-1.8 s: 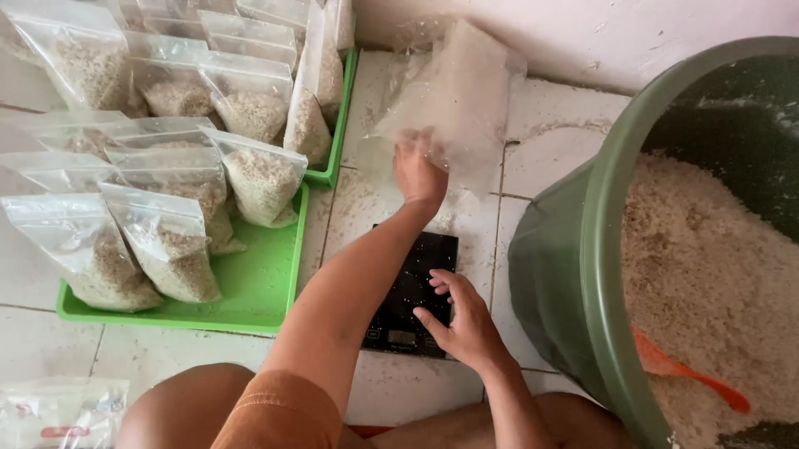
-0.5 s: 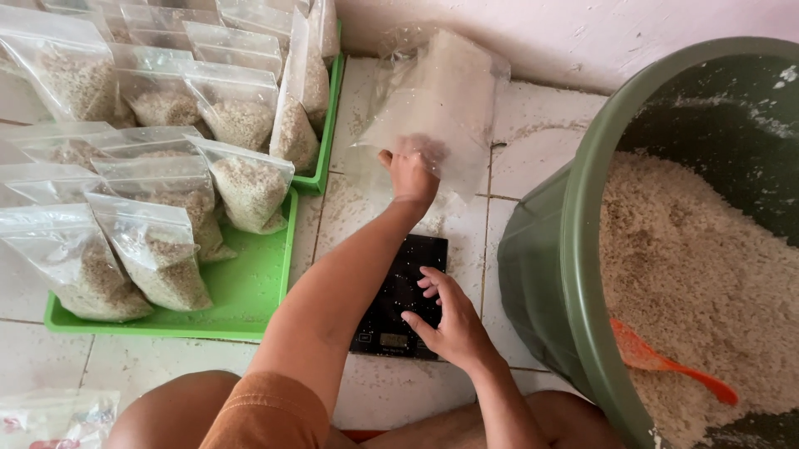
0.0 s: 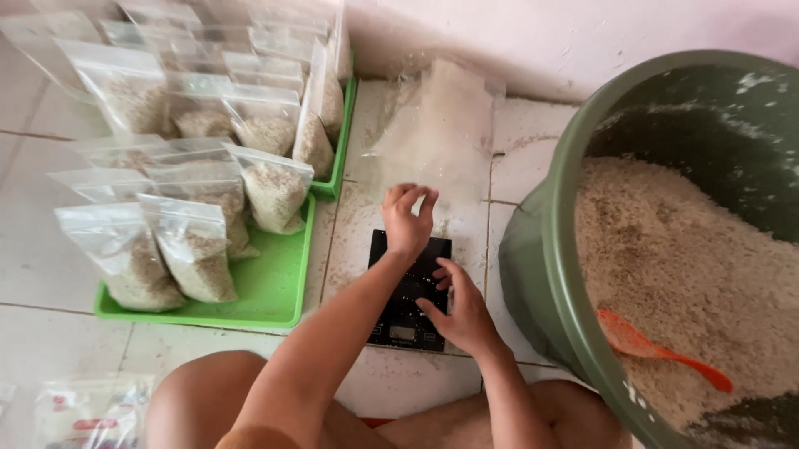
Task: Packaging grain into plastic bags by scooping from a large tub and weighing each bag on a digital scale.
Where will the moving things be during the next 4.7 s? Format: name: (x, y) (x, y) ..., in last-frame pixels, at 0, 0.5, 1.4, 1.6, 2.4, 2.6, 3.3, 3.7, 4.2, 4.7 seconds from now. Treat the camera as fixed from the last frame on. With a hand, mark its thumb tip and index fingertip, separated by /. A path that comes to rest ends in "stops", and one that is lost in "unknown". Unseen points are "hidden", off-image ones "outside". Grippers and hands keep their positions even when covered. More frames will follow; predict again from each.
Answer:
clear zip-top plastic bag: (422, 185) (451, 286) (439, 306) (435, 307) (426, 306) (423, 304) (421, 316) (419, 313) (423, 318) (368, 315)
left hand: (437, 192)/(429, 194) (423, 277)/(416, 279) (462, 331)/(404, 268) (463, 328)/(398, 269) (451, 324)/(403, 271) (456, 333)/(403, 273) (457, 343)/(405, 289) (451, 333)/(411, 294) (454, 341)/(409, 297) (410, 313)/(338, 289)
right hand: (421, 301)/(442, 262) (474, 300)/(475, 285) (469, 344)/(477, 319) (464, 350)/(467, 328) (443, 340)/(454, 302) (444, 313)/(445, 304) (455, 319)/(448, 312) (455, 318)/(450, 313) (453, 312)/(451, 310) (723, 339)/(739, 321)

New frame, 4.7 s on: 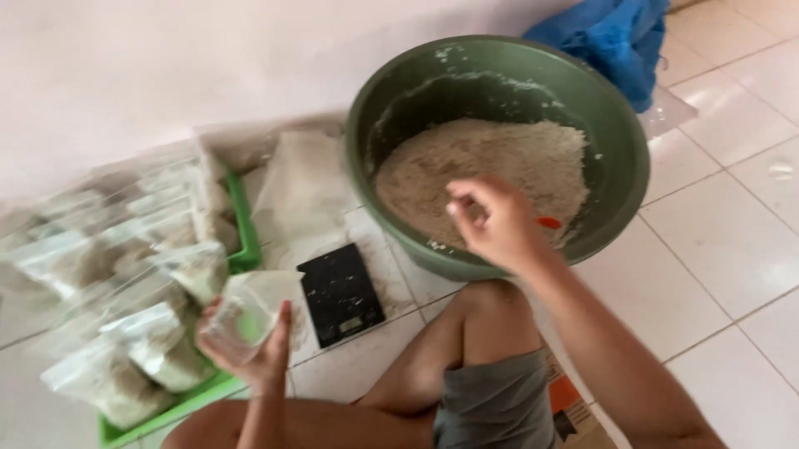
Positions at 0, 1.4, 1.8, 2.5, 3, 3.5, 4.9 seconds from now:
clear zip-top plastic bag: (247, 314) (425, 174) (433, 175) (432, 168) (448, 166) (445, 164) (437, 161)
orange plastic scoop: (548, 223) (503, 199) (522, 219) (506, 213) (521, 133) (455, 151) (496, 203)
left hand: (284, 300)/(212, 305) (442, 211)/(417, 150) (450, 212)/(424, 147) (449, 209)/(417, 141) (461, 208)/(426, 138) (464, 201)/(413, 133) (456, 198)/(415, 140)
right hand: (454, 205)/(451, 189) (524, 200)/(540, 212) (542, 230)/(552, 231) (524, 207)/(549, 219) (568, 151)/(567, 167) (487, 167)/(502, 185) (524, 208)/(541, 217)

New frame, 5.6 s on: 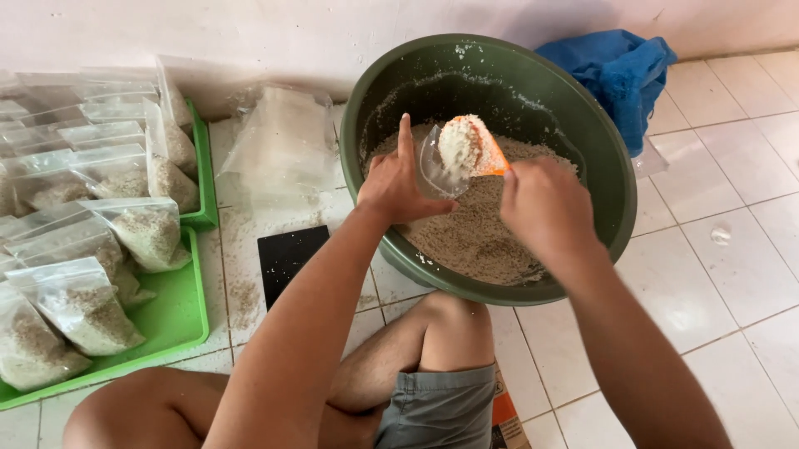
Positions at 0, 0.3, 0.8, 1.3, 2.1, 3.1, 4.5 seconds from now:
orange plastic scoop: (474, 148) (466, 153) (467, 185) (470, 220) (485, 148) (494, 157) (475, 148)
left hand: (453, 205)/(404, 119) (448, 208)/(406, 121) (454, 209)/(423, 144) (454, 209)/(422, 143) (454, 207)/(420, 142) (455, 208)/(421, 148) (455, 205)/(417, 141)
right hand: (511, 175)/(513, 185) (502, 181)/(510, 180) (495, 199)/(494, 199) (490, 215)/(502, 235) (527, 174)/(521, 181) (522, 180)/(529, 190) (514, 180)/(514, 173)

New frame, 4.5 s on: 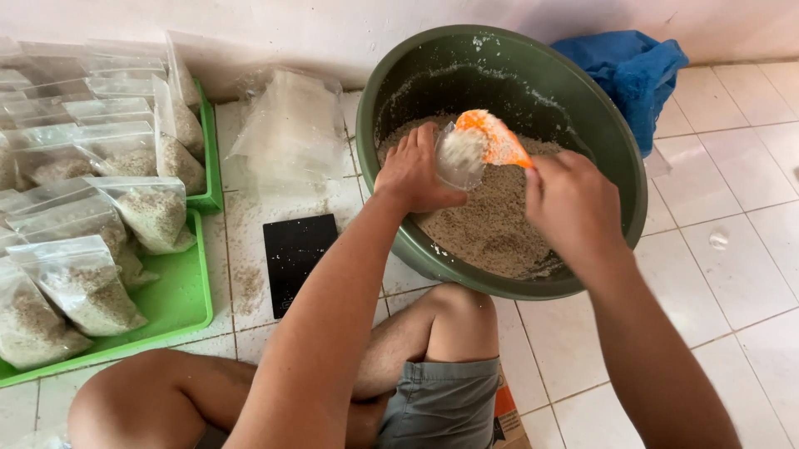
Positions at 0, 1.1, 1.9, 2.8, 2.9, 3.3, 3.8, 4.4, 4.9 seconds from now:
orange plastic scoop: (496, 140) (490, 243) (552, 162) (538, 113) (525, 125) (488, 146) (504, 150) (501, 138) (488, 130)
right hand: (534, 173)/(533, 167) (502, 236)/(524, 247) (597, 193)/(591, 193) (568, 152)/(574, 155) (552, 155)/(553, 166) (514, 162)/(515, 170) (533, 160)/(546, 176) (538, 173)/(532, 175) (525, 168)/(535, 168)

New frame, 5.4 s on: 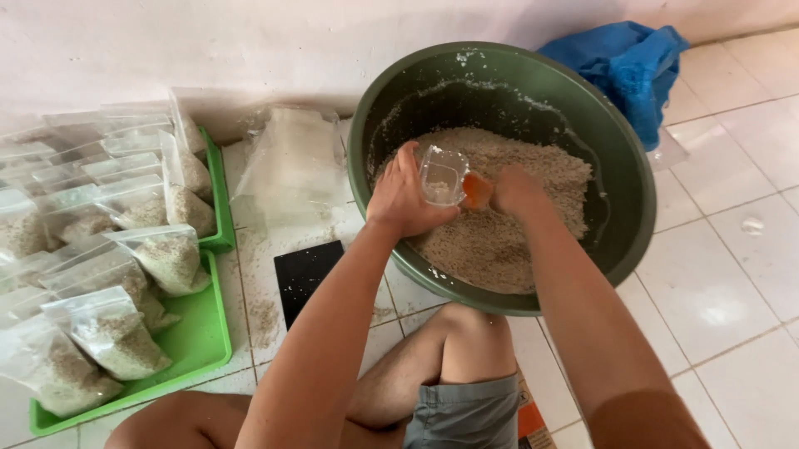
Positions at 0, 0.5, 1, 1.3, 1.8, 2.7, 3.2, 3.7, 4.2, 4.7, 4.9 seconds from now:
orange plastic scoop: (474, 191) (477, 190) (503, 148) (469, 158) (480, 141) (500, 236) (496, 156) (456, 164) (526, 194) (511, 242) (508, 249)
left hand: (460, 209)/(414, 147) (460, 210)/(418, 154) (460, 210)/(420, 161) (460, 210)/(421, 160) (462, 210)/(422, 160) (459, 206)/(421, 156) (461, 209)/(418, 150) (462, 208)/(410, 140) (451, 208)/(420, 155) (465, 211)/(427, 159) (464, 210)/(426, 158)
right hand: (500, 191)/(504, 201) (493, 195)/(497, 198) (551, 176)/(547, 171) (513, 182)/(515, 186) (526, 176)/(533, 175) (526, 232)/(552, 238) (541, 189)/(537, 185) (494, 202)/(506, 199) (563, 228)/(578, 222) (530, 245)/(537, 241) (518, 246)/(533, 254)

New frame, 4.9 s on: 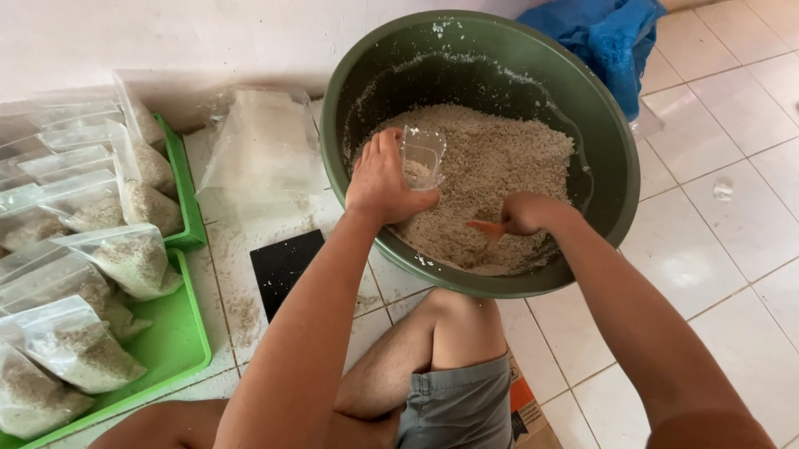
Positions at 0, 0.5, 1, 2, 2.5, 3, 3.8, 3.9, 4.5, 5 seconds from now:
clear zip-top plastic bag: (422, 158) (418, 155) (419, 157) (422, 157) (424, 161) (424, 164) (410, 177) (358, 228) (285, 305) (283, 276)
orange plastic scoop: (488, 229) (503, 149) (451, 134) (504, 175) (480, 245) (487, 250) stops
left hand: (441, 192)/(398, 139) (429, 191)/(371, 111) (434, 187)/(370, 110) (438, 189)/(384, 116) (442, 197)/(401, 138) (437, 205)/(403, 134) (280, 263)/(259, 219) (282, 276)/(257, 225) (257, 299)/(258, 299) (261, 280)/(258, 278)
right hand: (498, 225)/(513, 232) (553, 172)/(544, 166) (501, 153)/(495, 146) (529, 184)/(548, 201) (499, 223)/(481, 186) (450, 183)/(442, 179) (488, 153)/(489, 142) (446, 194)/(440, 196) (325, 284)/(316, 294) (309, 263)/(299, 261)

